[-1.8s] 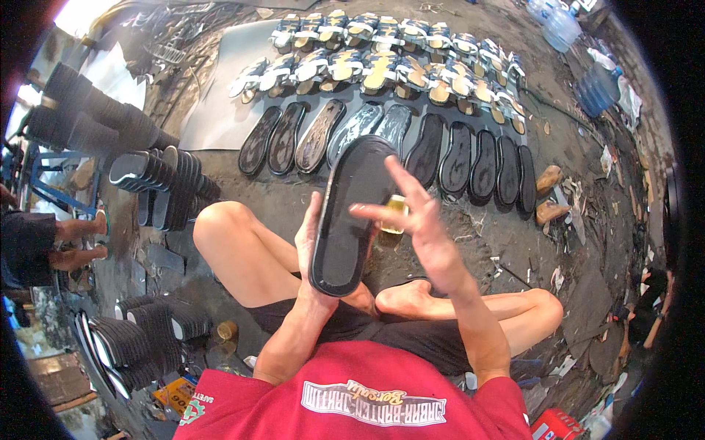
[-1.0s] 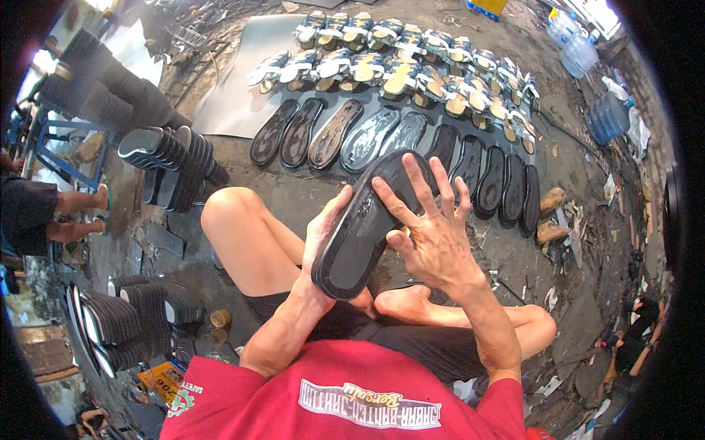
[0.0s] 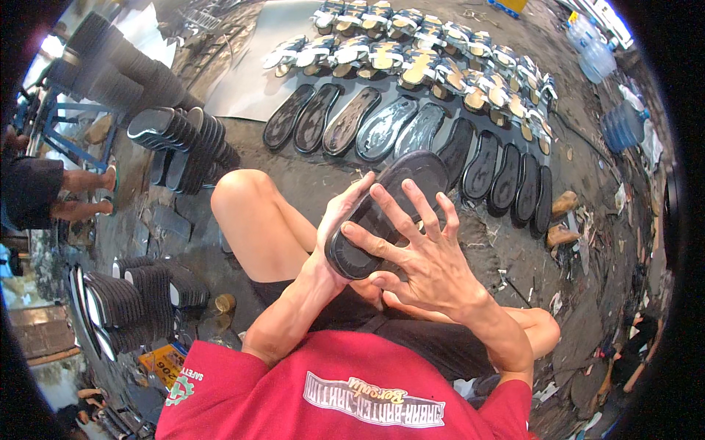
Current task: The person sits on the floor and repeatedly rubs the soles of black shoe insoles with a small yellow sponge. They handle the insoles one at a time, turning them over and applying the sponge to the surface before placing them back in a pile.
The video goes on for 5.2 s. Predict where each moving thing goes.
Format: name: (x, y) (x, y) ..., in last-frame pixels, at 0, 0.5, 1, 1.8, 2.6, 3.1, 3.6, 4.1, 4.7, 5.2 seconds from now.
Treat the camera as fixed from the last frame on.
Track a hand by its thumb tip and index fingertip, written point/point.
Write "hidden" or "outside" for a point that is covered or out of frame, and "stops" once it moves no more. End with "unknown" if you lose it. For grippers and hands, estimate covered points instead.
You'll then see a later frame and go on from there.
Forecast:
black shoe sole: (386, 214) (396, 227) (404, 220) (382, 250) (345, 261) (341, 222) (336, 210) (374, 217) (366, 229) (363, 230)
left hand: (356, 185)/(383, 171) (383, 215)/(402, 189) (320, 193)/(359, 143) (341, 176)/(381, 147) (349, 161)/(397, 168) (308, 145)/(358, 143) (307, 175)/(351, 171) (355, 185)/(400, 193) (357, 188)/(404, 205) (352, 194)/(387, 194)
right hand: (368, 275)/(348, 232) (373, 289)/(345, 265) (381, 254)/(434, 150) (371, 227)/(370, 168) (390, 237)/(374, 187) (449, 188)/(433, 149) (408, 208)/(414, 200) (463, 194)/(417, 169) (409, 208)/(407, 167) (391, 234)/(382, 191)

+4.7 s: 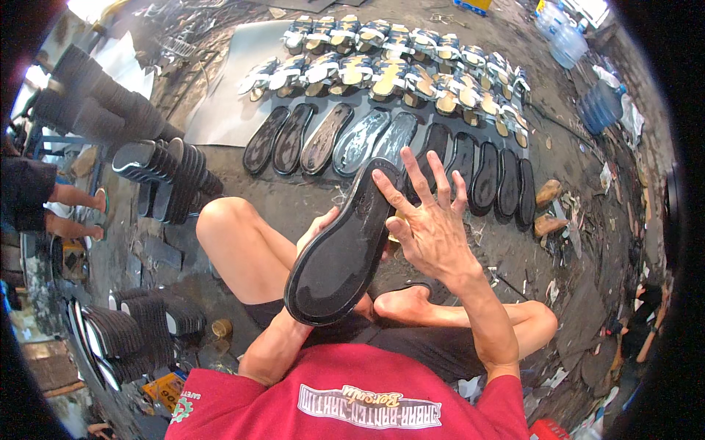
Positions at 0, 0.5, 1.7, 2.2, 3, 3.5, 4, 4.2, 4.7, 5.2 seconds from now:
black shoe sole: (346, 244) (340, 242) (318, 246) (303, 259) (307, 240) (354, 221) (382, 217) (386, 221) (534, 210) (538, 184)
left hand: (333, 205)/(380, 217) (330, 212)/(363, 208) (330, 214)/(361, 204) (334, 231)/(356, 207) (322, 199)/(358, 196) (326, 201)/(363, 200) (315, 213)/(327, 196) (303, 192)/(332, 181) (386, 211)/(373, 183) (162, 196)/(166, 189)
right hand: (385, 220)/(379, 180) (371, 247)/(358, 206) (344, 289)/(323, 250) (337, 314)/(314, 279) (351, 302)/(333, 264) (355, 277)/(340, 246) (342, 279)/(339, 248) (386, 251)/(402, 178) (447, 249)/(470, 199) (514, 203)/(546, 192)

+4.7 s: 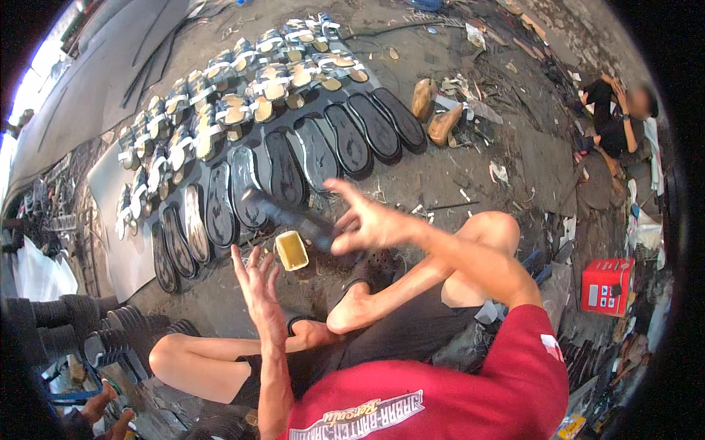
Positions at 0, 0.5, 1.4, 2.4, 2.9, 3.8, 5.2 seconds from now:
black shoe sole: (295, 221) (399, 109) (395, 120) stops
black shoe sole: hidden hidden (144, 392) (225, 304) (241, 314) (250, 332) (236, 320)
left hand: (252, 269)/(236, 247) (131, 362)/(131, 354) (156, 393)/(148, 400) (218, 333)/(214, 280) (204, 325)/(223, 282) (190, 305)/(223, 272) (179, 295)/(207, 269)
right hand: (336, 250)/(331, 183) (399, 133)/(421, 99) (286, 257)/(291, 235) (227, 336)/(205, 272) (222, 311)/(196, 258) (234, 309)/(205, 278) (264, 378)/(226, 354)

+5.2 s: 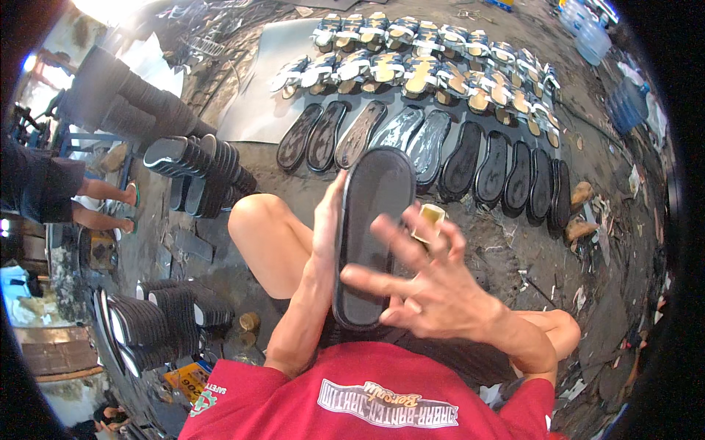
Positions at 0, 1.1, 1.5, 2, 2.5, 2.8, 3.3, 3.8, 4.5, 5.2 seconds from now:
black shoe sole: (371, 236) (381, 217) (389, 220) (388, 227) (389, 228) (394, 231) (403, 245) (385, 240) (389, 267) (351, 272)
left hand: (338, 173)/(384, 175) (344, 198)/(390, 198) (354, 198)/(387, 190) (360, 201)/(388, 195) (362, 200)/(390, 189) (366, 203)/(390, 194) (382, 230)/(408, 209) (336, 203)/(359, 156) (354, 187)/(391, 158) (355, 181)/(401, 183)
right hand: (382, 306)/(362, 259) (475, 203)/(427, 193) (393, 284)/(390, 233) (391, 256)/(383, 211) (384, 274)/(368, 233) (376, 290)/(357, 251) (391, 304)/(355, 285) (374, 259)/(406, 168) (383, 230)/(377, 178) (393, 247)/(375, 201)

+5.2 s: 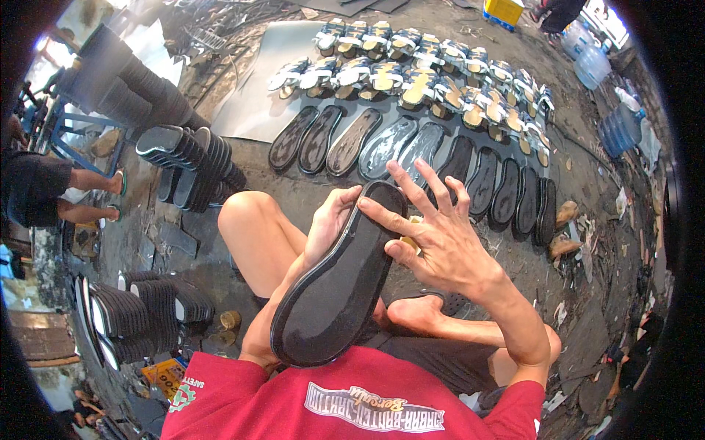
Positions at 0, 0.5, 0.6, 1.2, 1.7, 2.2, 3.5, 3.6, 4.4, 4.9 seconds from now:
black shoe sole: (339, 275) (340, 259) (338, 237) (335, 222) (393, 233) (388, 242) (377, 243) (377, 246) (387, 253) (374, 226)
left hand: (349, 185)/(393, 191) (333, 170)/(379, 166) (314, 164)/(361, 159) (305, 199)/(350, 192) (362, 208)/(400, 212) (363, 210)/(404, 215) (361, 211)/(395, 207) (362, 213)/(393, 208) (376, 227)/(401, 215) (351, 202)/(379, 200)
right hand: (383, 253)/(368, 207) (376, 288)/(356, 240) (425, 236)/(408, 194) (419, 231)/(418, 229) (436, 236)/(403, 207) (416, 235)/(411, 189) (368, 298)/(352, 260) (367, 303)/(350, 266) (390, 320)/(364, 290) (383, 285)/(375, 249)

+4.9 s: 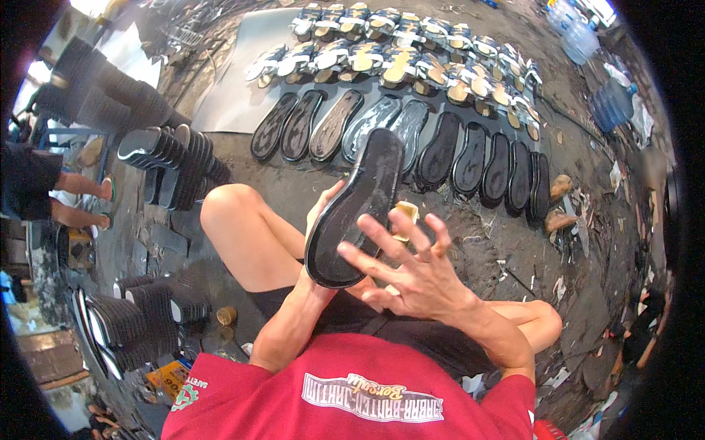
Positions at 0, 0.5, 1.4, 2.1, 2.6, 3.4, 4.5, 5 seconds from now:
black shoe sole: (355, 209) (389, 195) (527, 167) (532, 173) stops
black shoe sole: hidden hidden hidden hidden (128, 237) (379, 212) (373, 231) (368, 243)
left hand: (332, 186)/(361, 182) (319, 187)/(349, 178) (199, 209)/(206, 205) (224, 239)/(221, 235) (138, 234)/(136, 220) (315, 185)/(385, 165) (332, 196)/(381, 181) (331, 182)/(382, 176)
right hand: (372, 269)/(360, 233) (391, 224)/(417, 156) (505, 189)/(539, 171) (407, 229)/(414, 209) (393, 220)/(398, 213) (501, 170)/(425, 135) (377, 207)/(387, 145) (371, 217)/(372, 159)

